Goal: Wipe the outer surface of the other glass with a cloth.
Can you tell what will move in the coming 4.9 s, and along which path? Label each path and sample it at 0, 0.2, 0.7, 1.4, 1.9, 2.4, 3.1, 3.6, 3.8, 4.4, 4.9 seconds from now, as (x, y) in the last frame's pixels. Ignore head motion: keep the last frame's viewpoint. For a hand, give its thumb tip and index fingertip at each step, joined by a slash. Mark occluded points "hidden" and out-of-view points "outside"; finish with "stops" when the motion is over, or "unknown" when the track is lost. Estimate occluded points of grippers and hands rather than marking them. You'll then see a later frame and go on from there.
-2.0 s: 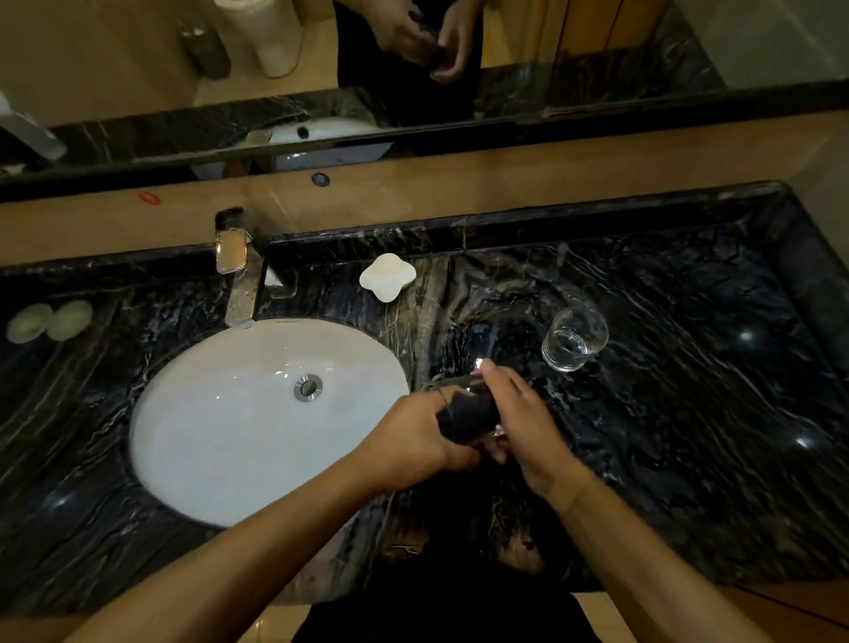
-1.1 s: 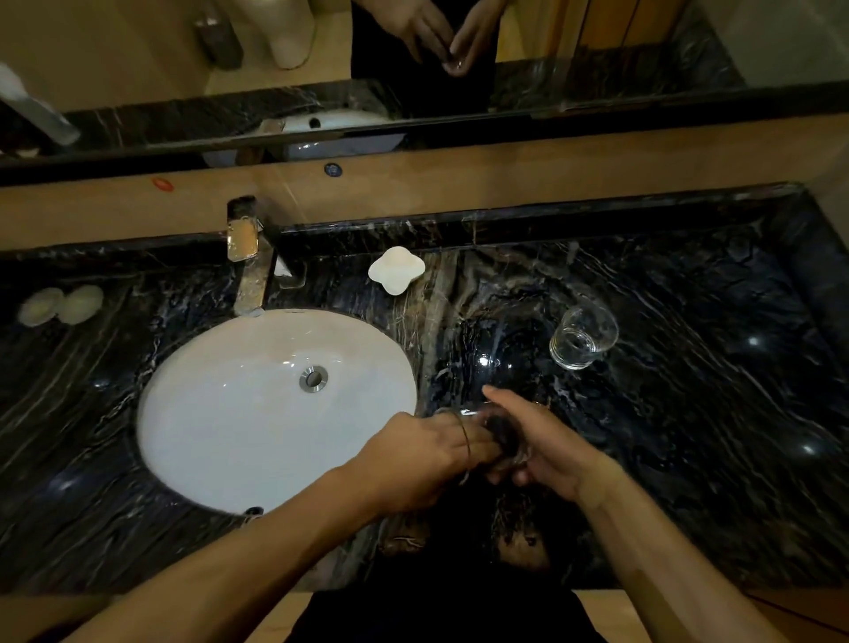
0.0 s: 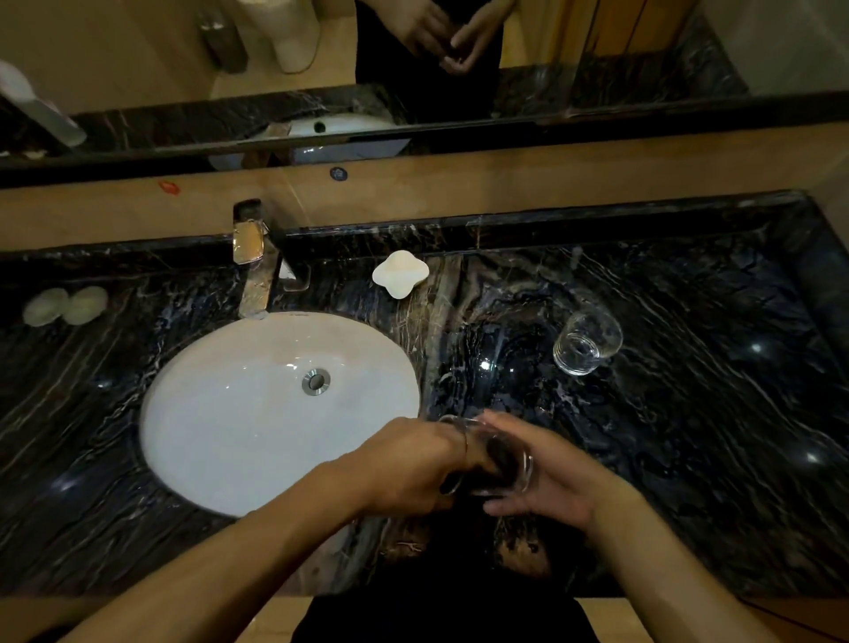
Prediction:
clear drinking glass: (491, 459) (476, 452) (514, 487) (502, 384) (480, 406) (503, 383) (483, 394) (491, 387) (495, 394) (505, 378) (498, 384)
dark navy cloth: (480, 464) (470, 464) (460, 486) (471, 402) (441, 423) (491, 390) (451, 401) (479, 385) (452, 377) (489, 379) (454, 382)
left hand: (468, 492)/(499, 464) (457, 493)/(473, 468) (456, 480)/(478, 473) (510, 433)/(484, 369) (438, 369)/(464, 385) (509, 439)/(504, 383) (440, 360)/(464, 361) (488, 428)/(477, 372) (446, 385)/(453, 348) (496, 425)/(490, 363) (444, 358)/(466, 347)
right hand: (475, 422)/(462, 434) (468, 515)/(455, 419) (514, 529)/(461, 467) (480, 361)/(490, 357) (482, 371)/(465, 359) (514, 333)/(486, 354) (512, 346)/(473, 357) (507, 340)/(452, 359) (522, 340)/(467, 357) (520, 334)/(471, 354) (534, 341)/(483, 353)

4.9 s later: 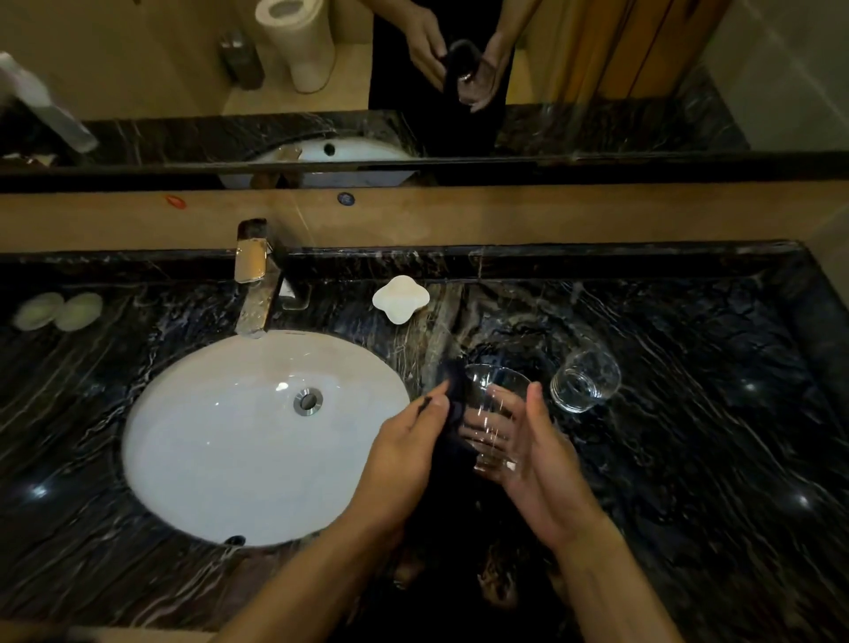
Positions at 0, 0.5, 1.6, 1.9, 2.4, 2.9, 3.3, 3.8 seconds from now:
clear drinking glass: (495, 420) (500, 417) (484, 418) (478, 419) (489, 412) (478, 415) (494, 409) (502, 423)
dark navy cloth: (451, 418) (488, 423) (446, 401) (436, 418) (489, 415) (443, 399) (456, 401) (428, 498)
left hand: (442, 392)/(465, 382) (481, 462)/(486, 411) (442, 431)/(448, 385) (426, 386)/(456, 388) (483, 453)/(490, 402) (435, 385)/(462, 376) (440, 412)/(452, 386) (442, 438)/(477, 449)
right hand: (533, 380)/(481, 387) (524, 377)/(469, 390) (512, 374)/(445, 390) (515, 379)/(465, 386) (519, 374)/(461, 392) (502, 368)/(469, 368) (530, 371)/(481, 377) (462, 461)/(506, 380)

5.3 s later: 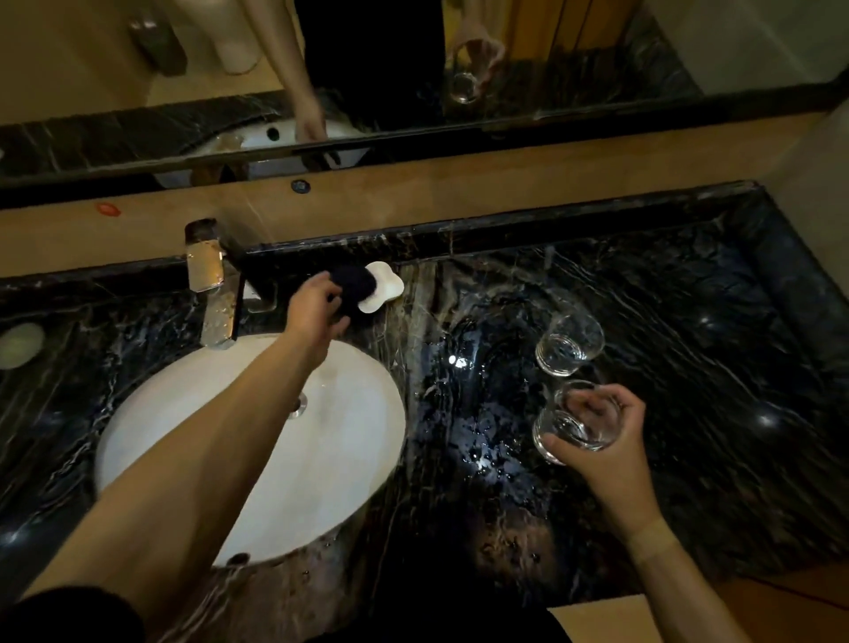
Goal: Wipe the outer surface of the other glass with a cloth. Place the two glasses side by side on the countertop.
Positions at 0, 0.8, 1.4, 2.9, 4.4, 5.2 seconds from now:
clear drinking glass: (577, 422) (653, 487) (619, 494) outside outside outside
clear drinking glass: (569, 343) (597, 347) (546, 457) outside outside outside
left hand: (340, 293)/(348, 279) (583, 374)/(561, 315) (527, 466)/(509, 395) outside outside outside
right hand: (537, 445)/(588, 392) (606, 501)/(664, 456) (579, 519)/(625, 458) outside outside outside

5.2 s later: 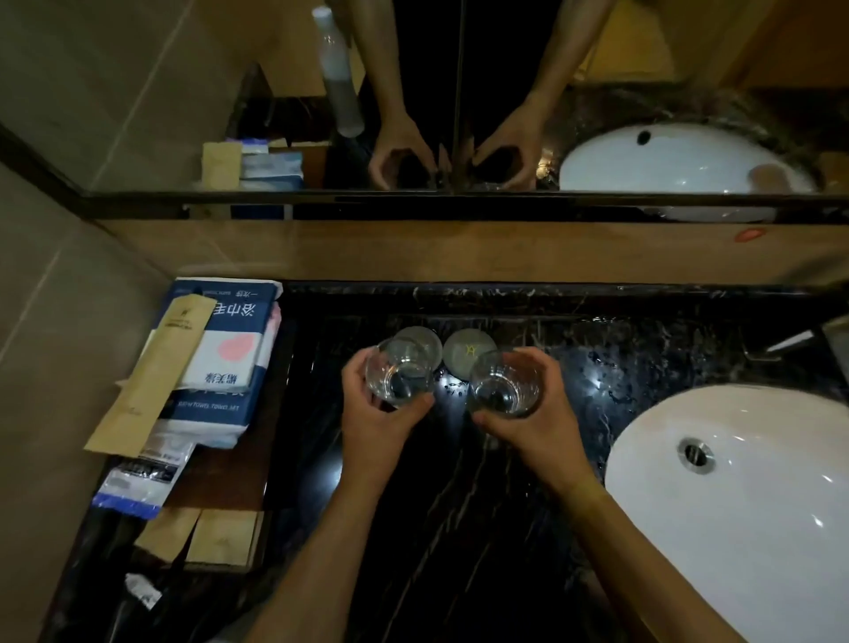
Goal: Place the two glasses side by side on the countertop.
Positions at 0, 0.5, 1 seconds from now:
clear drinking glass: (504, 384) (479, 339) (475, 337)
clear drinking glass: (398, 374) (410, 332) (412, 335)
left hand: (433, 403)/(385, 352) (437, 354)/(399, 310) (437, 361)/(403, 314)
right hand: (477, 421)/(510, 356) (457, 371)/(483, 316) (453, 366)/(481, 314)

